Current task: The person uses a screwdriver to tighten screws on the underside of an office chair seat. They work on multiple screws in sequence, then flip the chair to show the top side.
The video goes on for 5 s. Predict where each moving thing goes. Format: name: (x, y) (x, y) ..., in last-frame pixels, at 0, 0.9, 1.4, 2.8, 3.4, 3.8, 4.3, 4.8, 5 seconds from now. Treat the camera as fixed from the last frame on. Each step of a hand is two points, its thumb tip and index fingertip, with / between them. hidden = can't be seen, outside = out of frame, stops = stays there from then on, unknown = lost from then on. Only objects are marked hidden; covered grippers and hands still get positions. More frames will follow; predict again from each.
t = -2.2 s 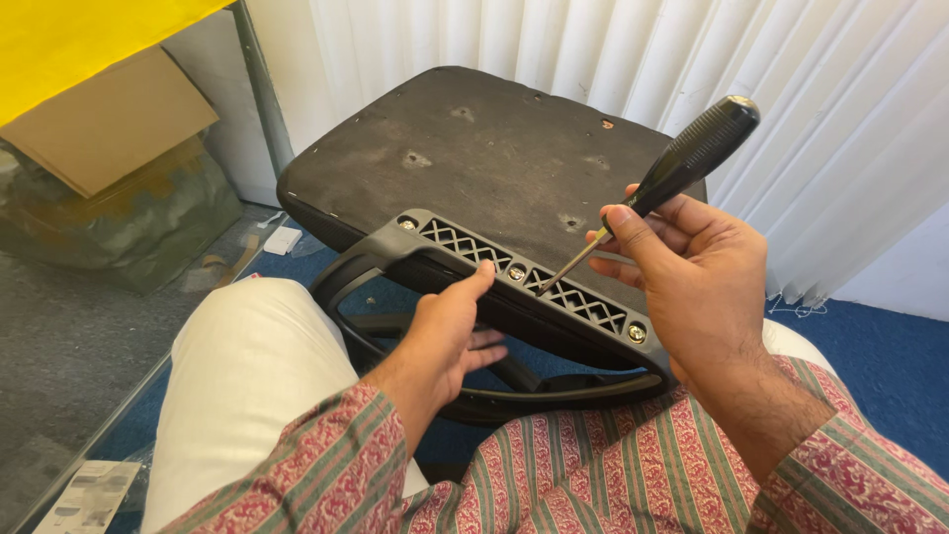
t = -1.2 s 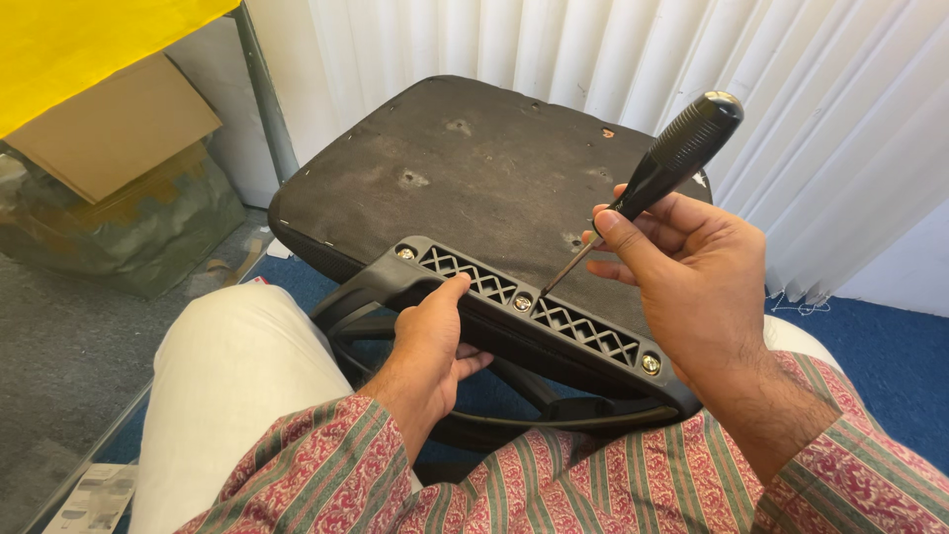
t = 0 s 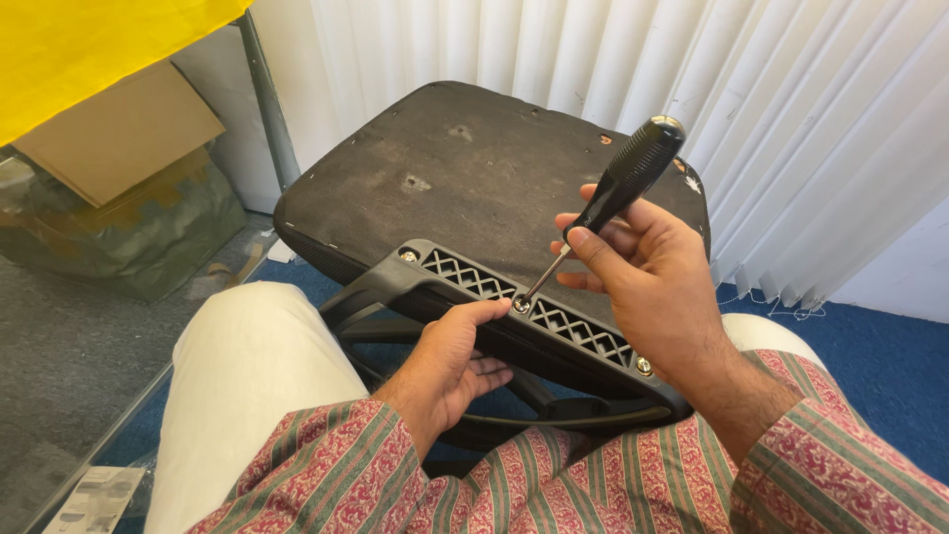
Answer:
black-handled screwdriver: (602, 209) (598, 206) (582, 211) (580, 203) (583, 202) (589, 200) (558, 206) (589, 208) (591, 208)
right hand: (578, 234)/(576, 204) (556, 238)/(572, 209) (569, 241)/(548, 212) (547, 236)/(556, 208) (566, 236)/(551, 201) (585, 225)/(568, 186) (553, 237)/(532, 203) (560, 242)/(560, 224) (561, 242)/(568, 231)

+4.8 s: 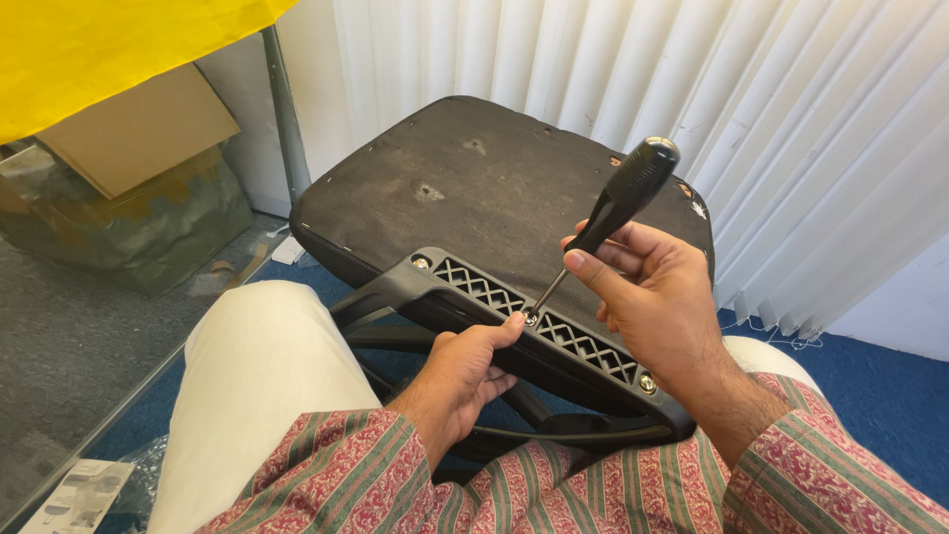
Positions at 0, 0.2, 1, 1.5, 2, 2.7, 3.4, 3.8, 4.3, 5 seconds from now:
black-handled screwdriver: (601, 227) (602, 227) (597, 224) (595, 222) (601, 224) (604, 221) (591, 220) (605, 224) (631, 221) (622, 226)
right hand: (571, 258)/(571, 241) (571, 259)/(578, 249) (583, 249)/(575, 231) (574, 247)/(573, 234) (580, 244)/(580, 238) (597, 244)/(586, 201) (582, 248)/(569, 227) (573, 251)/(574, 234) (607, 236)/(605, 211) (592, 245)/(594, 222)

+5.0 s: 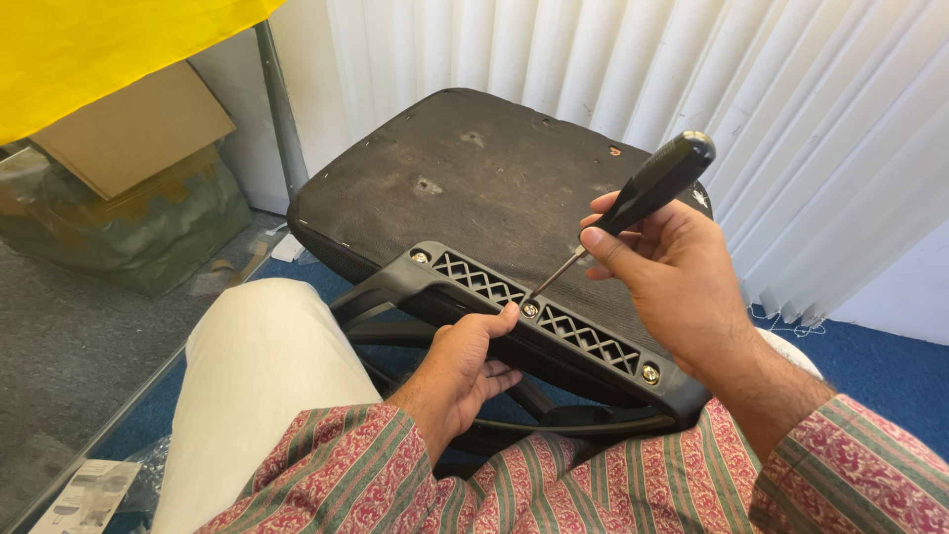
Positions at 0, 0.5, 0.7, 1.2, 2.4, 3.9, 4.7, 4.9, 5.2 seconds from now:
black-handled screwdriver: (618, 217) (613, 218) (603, 210) (600, 213) (596, 216) (631, 203) (579, 177) (570, 182) (569, 183)
silver screw: (531, 309) (532, 309) (530, 311) (526, 309) (529, 308) (567, 306) stops
left hand: (510, 305)/(513, 327) (510, 306)/(516, 325) (510, 308)/(518, 328) (507, 306)/(513, 326) (510, 306)/(514, 326) (527, 298)/(542, 325) (471, 271)/(488, 291) (474, 274)/(490, 294) (474, 279)/(490, 294)
right hand: (588, 236)/(590, 214) (583, 238)/(584, 212) (587, 232)/(586, 199) (586, 241)/(577, 213) (584, 248)/(575, 221) (606, 228)/(605, 196) (561, 187)/(563, 172) (550, 195)/(553, 176) (547, 201)/(552, 174)

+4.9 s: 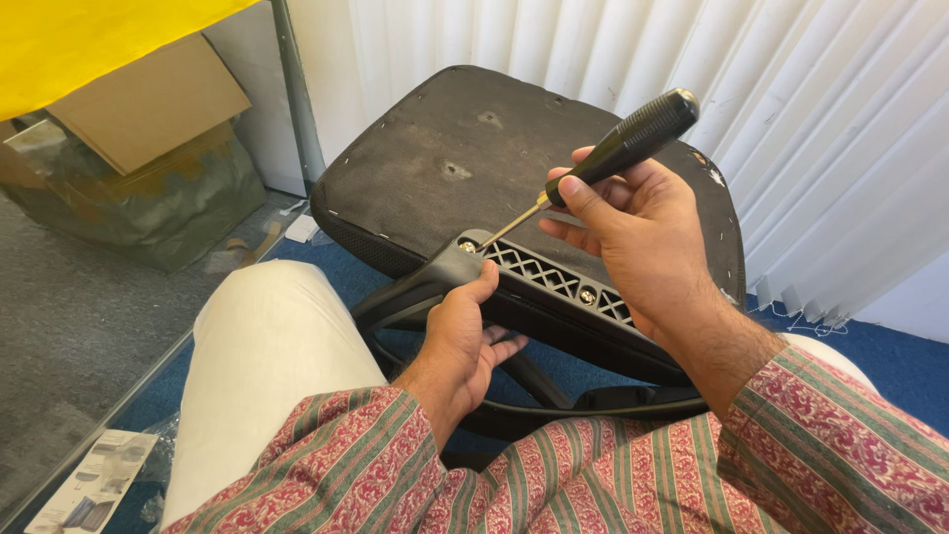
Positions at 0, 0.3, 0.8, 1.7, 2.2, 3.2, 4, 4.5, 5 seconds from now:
black-handled screwdriver: (592, 169) (591, 170) (577, 173) (570, 171) (569, 170) (566, 171) (559, 170) (546, 156) (529, 149)
right hand: (570, 183)/(573, 163) (567, 189)/(573, 162) (554, 192)/(560, 165) (545, 191)/(551, 166) (543, 189)/(549, 164) (541, 191)/(544, 166) (527, 187)/(533, 173) (527, 184)/(525, 137) (488, 184)/(509, 176)

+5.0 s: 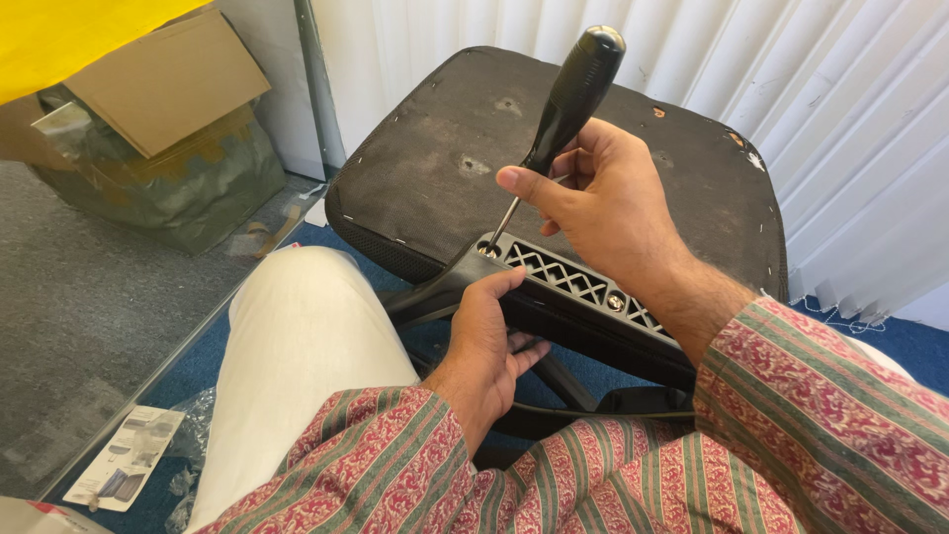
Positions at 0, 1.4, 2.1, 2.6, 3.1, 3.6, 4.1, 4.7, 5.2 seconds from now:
black-handled screwdriver: (550, 141) (572, 148) (566, 148) (565, 146) (588, 179) (590, 170) (588, 170) (590, 177) (580, 163)
left hand: (517, 269)/(531, 287) (516, 270)/(529, 284) (512, 270)/(527, 288) (513, 272)/(529, 286) (511, 272)/(526, 288) (514, 270)/(527, 284) (512, 272)/(527, 287) (515, 270)/(530, 286) (515, 274)/(519, 302)
right hand: (507, 176)/(529, 169) (540, 165)/(539, 154) (517, 169)/(529, 170) (527, 178)/(528, 177) (532, 190)/(570, 208) (538, 161)/(545, 175) (555, 177)/(549, 188) (539, 182)/(564, 222) (530, 187)/(553, 164)

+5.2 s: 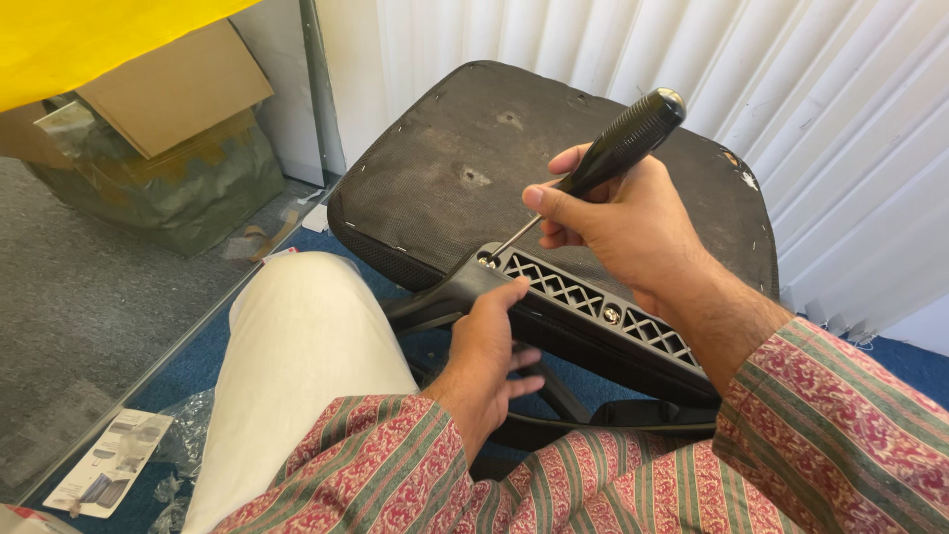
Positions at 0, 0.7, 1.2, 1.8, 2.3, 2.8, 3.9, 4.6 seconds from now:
black-handled screwdriver: (586, 175) (577, 176) (579, 173) (582, 172) (575, 176) (569, 174) (563, 166) (573, 173)
right hand: (536, 197)/(559, 175) (542, 200)/(553, 171) (616, 151)/(606, 125) (626, 144)/(633, 75) (645, 132)/(628, 79) (626, 128)/(613, 86) (599, 119)/(596, 64) (577, 121)/(605, 133)

